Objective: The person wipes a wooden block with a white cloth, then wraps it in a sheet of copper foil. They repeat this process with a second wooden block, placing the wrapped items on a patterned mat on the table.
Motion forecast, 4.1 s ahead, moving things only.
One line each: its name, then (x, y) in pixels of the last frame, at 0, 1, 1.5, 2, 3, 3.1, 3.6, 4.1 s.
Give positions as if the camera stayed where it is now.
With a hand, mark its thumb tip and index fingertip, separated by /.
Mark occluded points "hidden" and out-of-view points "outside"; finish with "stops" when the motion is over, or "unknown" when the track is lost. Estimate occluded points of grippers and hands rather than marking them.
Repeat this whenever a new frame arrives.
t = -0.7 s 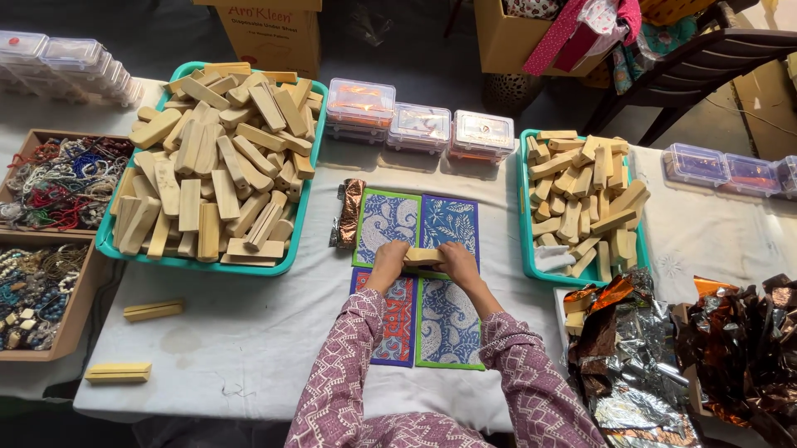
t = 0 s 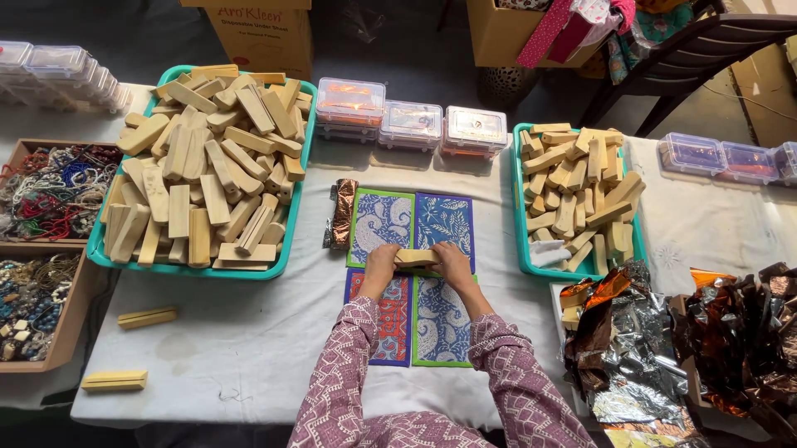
left hand: (394, 262)/(399, 251) (402, 271)/(390, 252) (399, 276)/(391, 258) (399, 278)/(392, 260) stops
right hand: (429, 270)/(430, 251) (622, 320)/(634, 314) (628, 319)/(635, 314) (628, 317)/(630, 314) (613, 302)/(629, 299) (605, 304)/(622, 295) (630, 303)/(635, 301) (649, 301)/(666, 305)

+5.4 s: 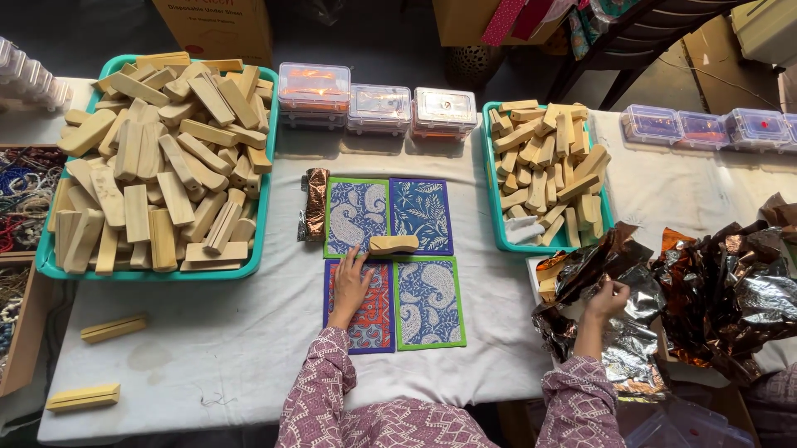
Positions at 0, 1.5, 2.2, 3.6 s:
copper and silver foil sheet: (606, 268) (410, 241) (403, 244) (367, 203)
white tape roll: hidden (572, 307) (575, 313) (590, 332)
left hand: (373, 269)/(366, 252) (376, 241)/(379, 243) (368, 247)/(369, 252) (341, 232)/(344, 230)
right hand: (610, 278)/(609, 280) (582, 320)/(588, 307) (561, 316)/(582, 305) (423, 221)/(442, 208)

